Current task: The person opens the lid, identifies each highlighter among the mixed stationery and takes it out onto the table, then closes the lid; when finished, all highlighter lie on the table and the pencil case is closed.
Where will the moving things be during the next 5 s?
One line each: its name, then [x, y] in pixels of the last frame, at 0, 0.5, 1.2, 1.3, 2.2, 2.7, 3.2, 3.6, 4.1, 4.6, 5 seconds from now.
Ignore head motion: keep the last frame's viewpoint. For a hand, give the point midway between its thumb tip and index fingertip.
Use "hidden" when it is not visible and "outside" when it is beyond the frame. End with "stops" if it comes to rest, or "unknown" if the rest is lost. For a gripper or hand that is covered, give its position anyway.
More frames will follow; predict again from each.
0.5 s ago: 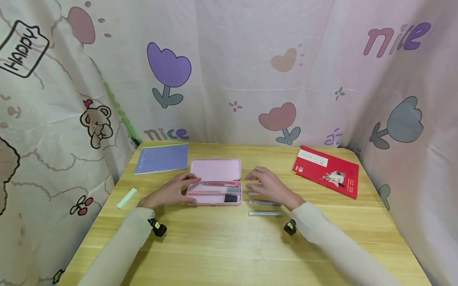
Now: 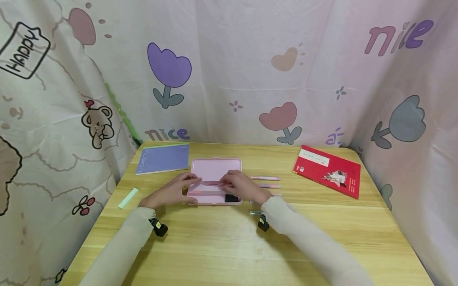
orange highlighter: [210, 189] [210, 189] [211, 188] [214, 185] [263, 206] [265, 222] stops
right hand: [216, 188] [212, 193] [216, 189] [220, 186] [273, 211] [277, 226] [276, 227] [274, 225] [266, 201] [241, 174] [232, 171]

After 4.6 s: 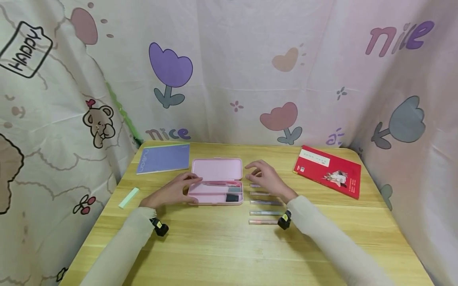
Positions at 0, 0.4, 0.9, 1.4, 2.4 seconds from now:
left hand: [195, 192] [195, 192] [193, 189] [180, 165] unknown
right hand: [242, 174] [233, 171] [232, 166] [231, 172] unknown

